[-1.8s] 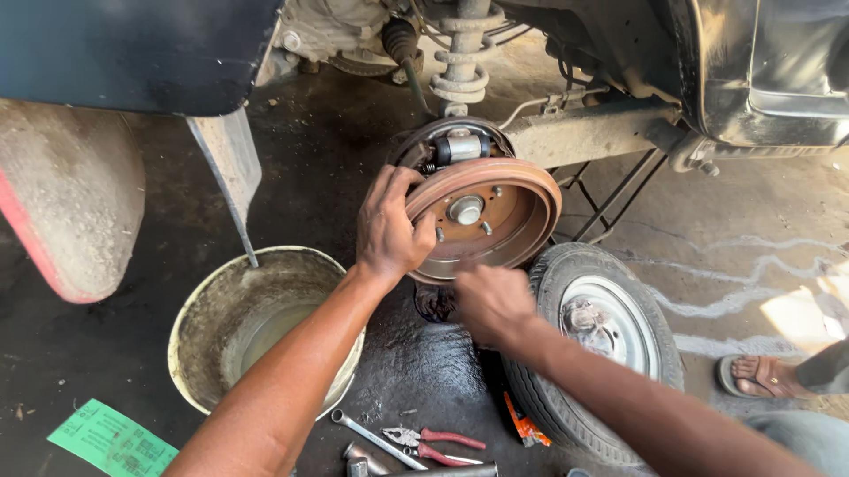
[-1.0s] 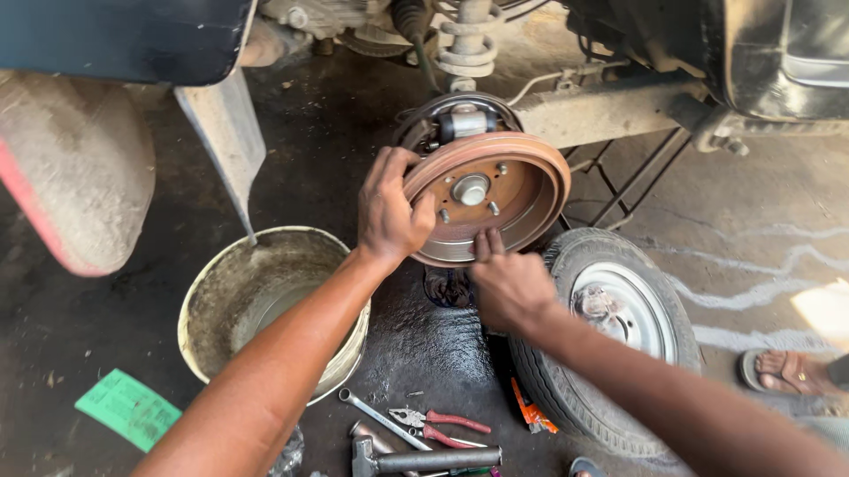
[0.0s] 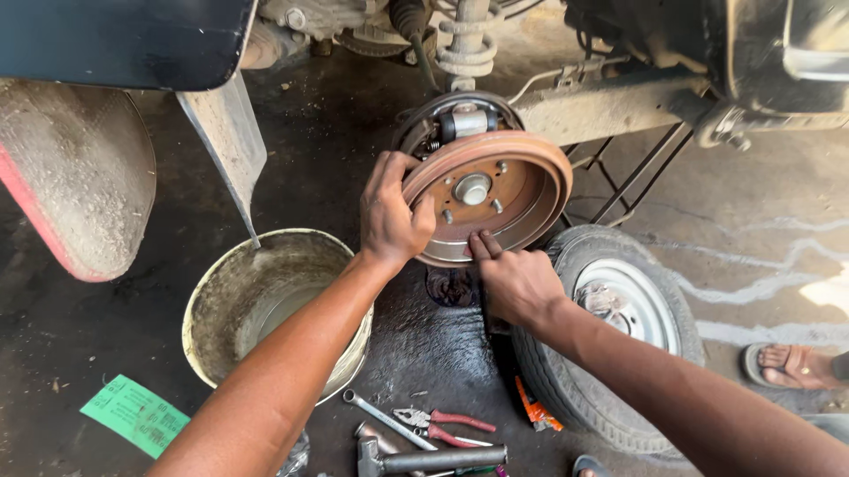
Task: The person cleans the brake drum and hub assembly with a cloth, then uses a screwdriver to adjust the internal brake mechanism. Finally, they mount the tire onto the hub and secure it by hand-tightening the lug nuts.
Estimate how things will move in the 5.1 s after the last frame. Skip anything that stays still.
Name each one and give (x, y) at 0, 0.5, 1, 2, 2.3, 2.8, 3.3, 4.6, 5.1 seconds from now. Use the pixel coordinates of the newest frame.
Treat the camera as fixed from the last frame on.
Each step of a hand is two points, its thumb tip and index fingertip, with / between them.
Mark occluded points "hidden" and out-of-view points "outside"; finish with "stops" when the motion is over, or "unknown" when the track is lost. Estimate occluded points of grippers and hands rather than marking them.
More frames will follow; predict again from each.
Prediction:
rusty brake drum: (483, 197) (485, 205) (495, 204) (484, 215) (483, 208) (498, 211) (483, 212) (473, 215) (501, 212)
dirty white cloth: (601, 303) (601, 303) (651, 349) (570, 210) (539, 215) (454, 220) (587, 224) (553, 205) (590, 273)
left hand: (425, 193)/(417, 170) (426, 196)/(411, 163) (435, 243)/(396, 182) (463, 184)/(423, 166) (458, 173)/(434, 150) (466, 160)/(435, 166) (467, 183)/(433, 157) (454, 165)/(419, 189) (450, 201)/(415, 200)
right hand: (482, 281)/(474, 227) (525, 298)/(533, 295) (602, 302)/(601, 296) (573, 241)/(551, 192) (506, 244)/(510, 231) (456, 254)/(458, 246) (556, 250)/(565, 231) (556, 169)/(571, 168) (595, 284)/(578, 273)

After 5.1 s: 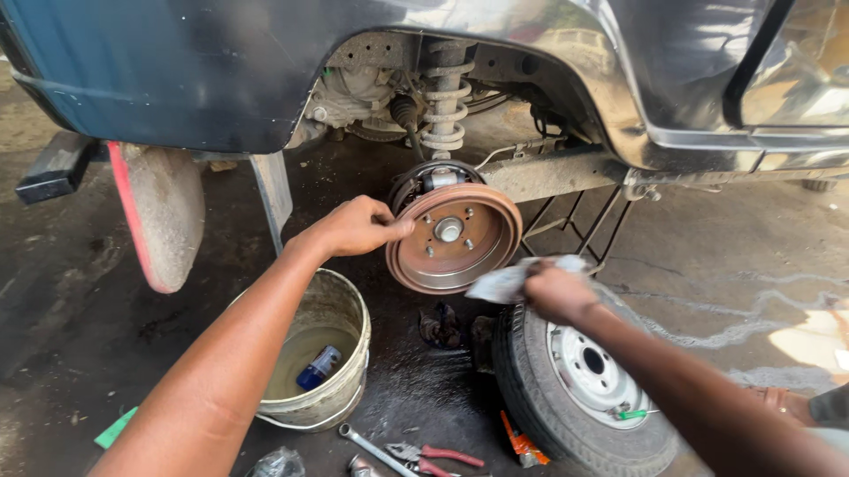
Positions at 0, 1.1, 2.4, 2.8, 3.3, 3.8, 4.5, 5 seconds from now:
rusty brake drum: (454, 238) (448, 252) (461, 271) (465, 276) (500, 274) (466, 373) (476, 290) (473, 256)
dirty white cloth: (520, 280) (602, 380) stops
left hand: (412, 227)/(391, 231) (406, 255)/(390, 229) (396, 299)/(389, 282) (397, 302)/(387, 288) (429, 299)/(426, 287) (459, 326)/(474, 318) (465, 218)/(448, 206) (439, 204)/(440, 234)
right hand: (535, 297)/(525, 291) (507, 267)/(509, 234) (532, 290)/(532, 273) (539, 286)/(537, 273) (560, 297)/(561, 272) (531, 317)/(533, 321) (558, 227)/(499, 240) (535, 188)/(507, 210)

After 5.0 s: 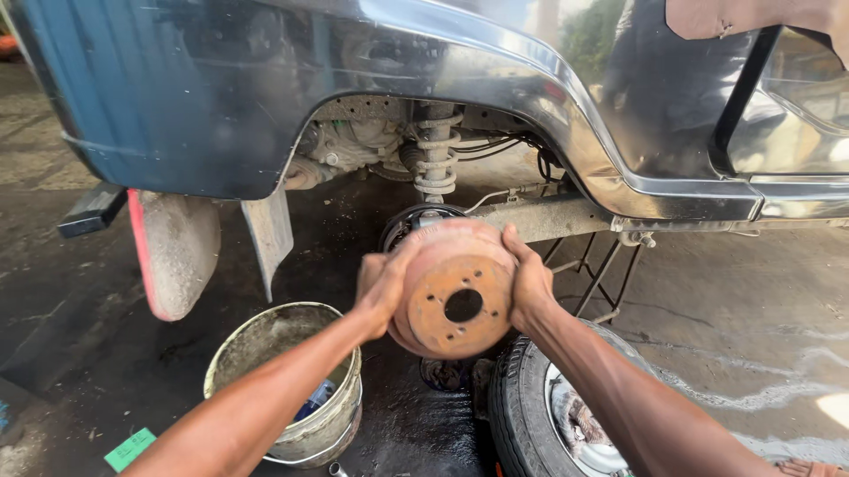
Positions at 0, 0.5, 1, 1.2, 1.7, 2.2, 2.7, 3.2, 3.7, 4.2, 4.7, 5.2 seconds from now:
rusty brake drum: (451, 290) (434, 257) (437, 254) (436, 252) (433, 253) (433, 254) (432, 253) (427, 252) (433, 254) (429, 250) stops
left hand: (415, 239)/(422, 267) (409, 203)/(401, 209) (417, 206)/(409, 205) (416, 207)/(407, 206) (415, 209)/(407, 206) (415, 208)/(399, 202) (416, 207)/(403, 207) (407, 200)/(396, 211) (408, 194)/(396, 215) (404, 191)/(389, 214) (402, 190)/(389, 221) (397, 188)/(385, 221)
right hand: (512, 226)/(490, 245) (491, 221)/(481, 232) (495, 228)/(484, 234) (494, 225)/(487, 229) (493, 226)/(475, 237) (491, 226)/(474, 235) (503, 216)/(468, 226) (487, 221)/(472, 220) (487, 227)/(474, 220) (487, 228)/(472, 223) (488, 227)/(474, 224) (487, 218)/(474, 219)

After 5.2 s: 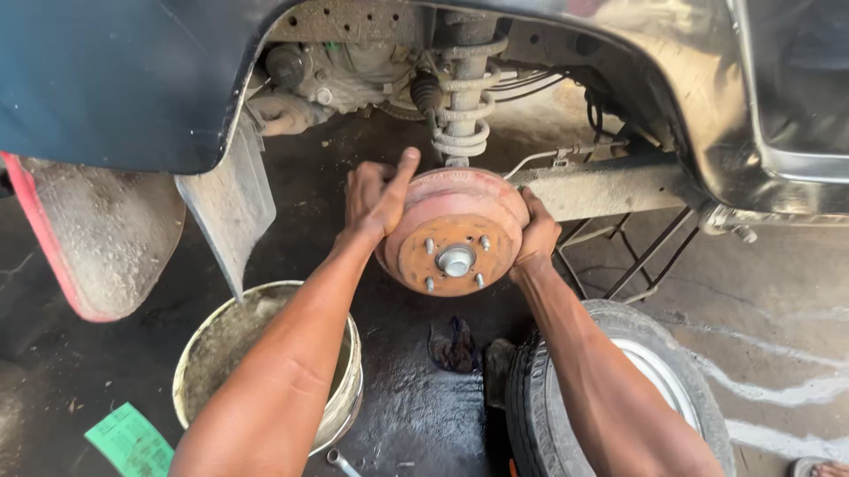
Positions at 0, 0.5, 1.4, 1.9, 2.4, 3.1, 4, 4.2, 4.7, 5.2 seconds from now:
rusty brake drum: (452, 232) (454, 231) (447, 234) (441, 250) (445, 234) (451, 233) (450, 231) (450, 230) (446, 235) (444, 234)
left hand: (416, 155)/(397, 197) (417, 150)/(398, 196) (371, 222)/(378, 239) (451, 160)/(443, 157) (368, 231)/(384, 253) (370, 218)/(378, 231) (367, 222)/(375, 240) (373, 239)/(389, 264) stops
right hand: (531, 194)/(512, 193) (535, 190)/(513, 199) (498, 185)/(504, 191) (515, 289)/(525, 282) (502, 182)/(512, 199) (538, 180)/(531, 184) (535, 196)/(532, 201) (505, 174)/(510, 186) (504, 185)/(512, 188) (504, 182)/(512, 186)

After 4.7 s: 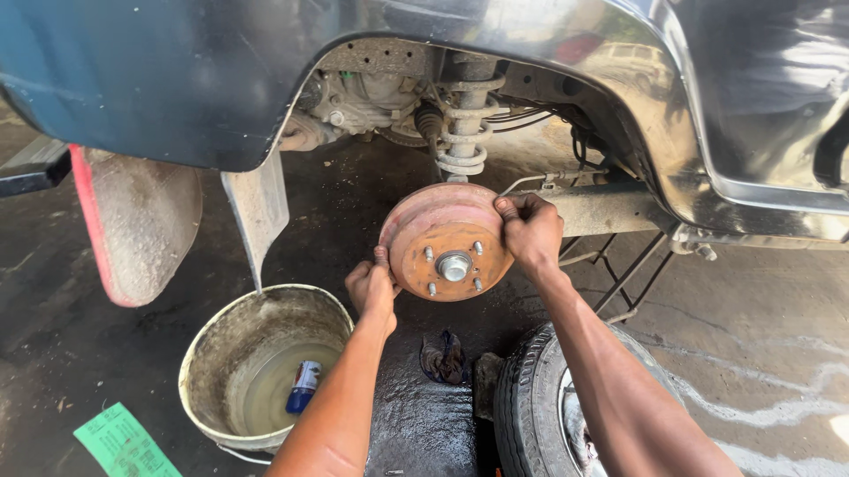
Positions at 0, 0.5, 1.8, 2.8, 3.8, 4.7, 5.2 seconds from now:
left hand: (378, 245)/(387, 273) (378, 243)/(389, 270) (480, 356)/(467, 358) (453, 379)/(442, 373) (450, 370)/(436, 374) (392, 369)/(395, 375) (390, 367)/(394, 373)
right hand: (499, 202)/(506, 205) (499, 200)/(506, 204) (612, 341)/(616, 318) (603, 442)/(617, 443) (604, 383)/(622, 393) outside outside

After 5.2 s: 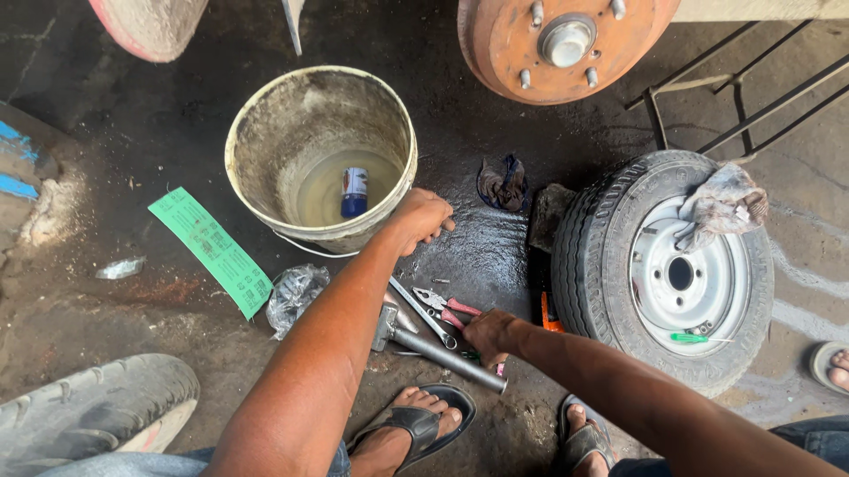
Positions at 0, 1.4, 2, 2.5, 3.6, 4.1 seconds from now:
green-handled screwdriver: (458, 354) (521, 155) (521, 163) (527, 159) (661, 151) (653, 159)
left hand: (448, 210)/(451, 216) (506, 158)/(471, 156) (529, 164)/(490, 175) (488, 149)/(475, 165) (518, 107)/(532, 126) (521, 122)/(534, 129)
right hand: (487, 356)/(482, 346) (565, 171)/(561, 158) (561, 172)/(555, 155) (565, 167)/(558, 150) (697, 172)/(693, 148) (698, 175)/(692, 163)

